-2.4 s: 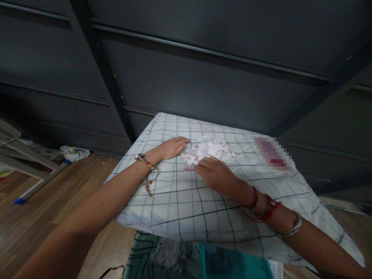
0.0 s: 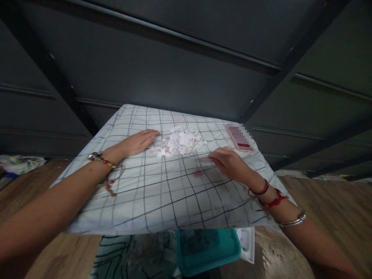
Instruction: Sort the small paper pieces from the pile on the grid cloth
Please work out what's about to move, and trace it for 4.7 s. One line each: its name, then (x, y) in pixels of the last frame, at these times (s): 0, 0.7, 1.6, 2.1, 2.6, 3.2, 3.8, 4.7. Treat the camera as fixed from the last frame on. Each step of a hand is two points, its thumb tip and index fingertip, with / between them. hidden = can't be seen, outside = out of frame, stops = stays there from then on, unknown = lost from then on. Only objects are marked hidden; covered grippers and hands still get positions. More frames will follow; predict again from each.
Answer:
clear pink plastic protractor: (206, 161) (212, 163) (195, 168) (195, 166) (189, 169) (178, 181) (173, 188) (150, 241)
right hand: (212, 158)/(210, 162) (221, 162)/(218, 164) (202, 170)/(201, 172) (202, 167)/(202, 171) (193, 173)/(195, 176) (186, 183)/(186, 185) (180, 192)/(180, 193) (162, 241)/(164, 241)

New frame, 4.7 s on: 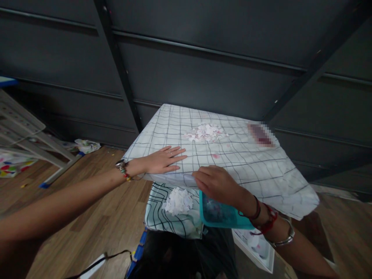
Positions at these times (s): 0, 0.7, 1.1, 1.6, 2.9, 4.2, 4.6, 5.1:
clear pink plastic protractor: (191, 179) (228, 146) (230, 145) (230, 154) (224, 162) (243, 186) (227, 140) (223, 134)
small pink paper piece: (216, 156) (216, 156) (216, 156) (216, 156) (220, 167) hidden hidden hidden
right hand: (198, 178)/(198, 182) (235, 144)/(232, 146) (237, 145)/(236, 148) (229, 149)/(228, 153) (230, 160)/(228, 163) (252, 186)/(246, 188) (232, 138)/(229, 140) (226, 133)/(222, 135)

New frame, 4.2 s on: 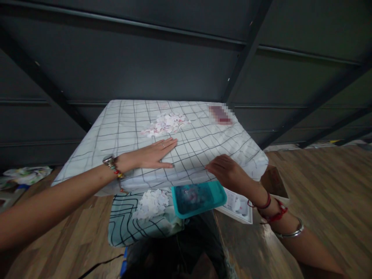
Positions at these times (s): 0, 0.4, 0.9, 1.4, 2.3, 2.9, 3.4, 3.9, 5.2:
clear pink plastic protractor: (203, 171) (186, 128) (181, 123) (180, 120) (175, 132) (180, 126) (177, 139) (183, 141) (187, 146)
small bunch of white paper scraps: hidden hidden hidden hidden (174, 137) (176, 139) (176, 145) (179, 148) (180, 150)
left hand: (172, 167)/(178, 143) (170, 161)/(179, 143) (169, 156)/(180, 145) (170, 151)/(179, 142) (168, 153)/(165, 153) (168, 152)/(164, 154) (160, 157)/(164, 155) (158, 144)/(160, 145) (157, 146)/(156, 147)
right hand: (210, 169)/(207, 172) (190, 125)/(189, 128) (183, 121)/(182, 124) (183, 119)/(182, 122) (180, 128)/(177, 131) (185, 122)/(184, 127) (179, 136)/(180, 140) (190, 142)/(189, 146) (194, 146)/(193, 149)

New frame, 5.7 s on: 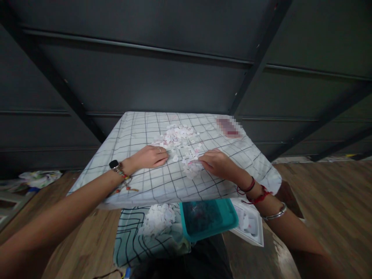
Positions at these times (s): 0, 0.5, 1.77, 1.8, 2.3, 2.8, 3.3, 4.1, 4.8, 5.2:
clear pink plastic protractor: (196, 164) (197, 169) (209, 172) (209, 172) (212, 172) (208, 180) (210, 177) (208, 183) (203, 180) (207, 185)
small bunch of white paper scraps: (191, 168) (192, 171) (195, 177) stops
right hand: (203, 163)/(204, 167) (203, 166)/(204, 170) (217, 172)/(216, 176) (217, 172)/(216, 176) (219, 172)/(218, 176) (216, 180)/(216, 184) (217, 179)/(217, 182) (214, 184)/(214, 187) (211, 184)/(210, 187) (215, 187)/(214, 190)

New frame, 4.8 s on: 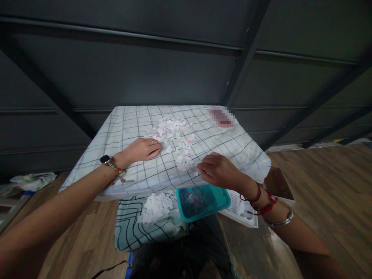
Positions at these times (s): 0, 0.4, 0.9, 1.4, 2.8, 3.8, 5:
clear pink plastic protractor: (195, 167) (199, 171) (202, 165) (202, 169) (198, 170) (212, 163) (212, 163)
left hand: (160, 150)/(160, 151) (160, 150)/(160, 151) (160, 150)/(160, 151) (160, 151)/(160, 150) (160, 150)/(160, 151) (165, 163)/(163, 162) (179, 211)/(178, 213)
right hand: (203, 170)/(203, 173) (207, 172)/(206, 175) (209, 165)/(209, 169) (209, 170)/(208, 173) (206, 169)/(202, 171) (201, 190)/(195, 189) (195, 196)/(198, 201)

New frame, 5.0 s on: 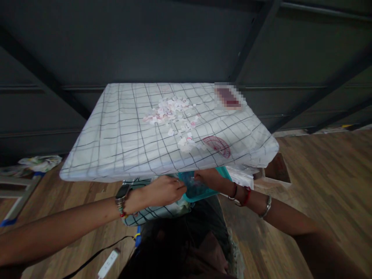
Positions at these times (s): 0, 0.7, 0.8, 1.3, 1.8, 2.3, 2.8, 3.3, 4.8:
clear pink plastic protractor: (217, 146) (217, 146) (217, 146) (216, 135) (202, 137) (201, 138) (203, 132) (210, 137) (216, 153)
left hand: (182, 193)/(181, 195) (168, 127)/(170, 127) (168, 129)/(169, 128) (170, 134)/(170, 134) stops
right hand: (197, 179)/(200, 184) (204, 127)/(201, 125) (211, 135)/(213, 131) (218, 132)/(219, 131) (206, 133)/(204, 136) (210, 133)/(205, 137) (212, 130)/(209, 135) (217, 131)/(211, 134) (225, 153)/(220, 154)

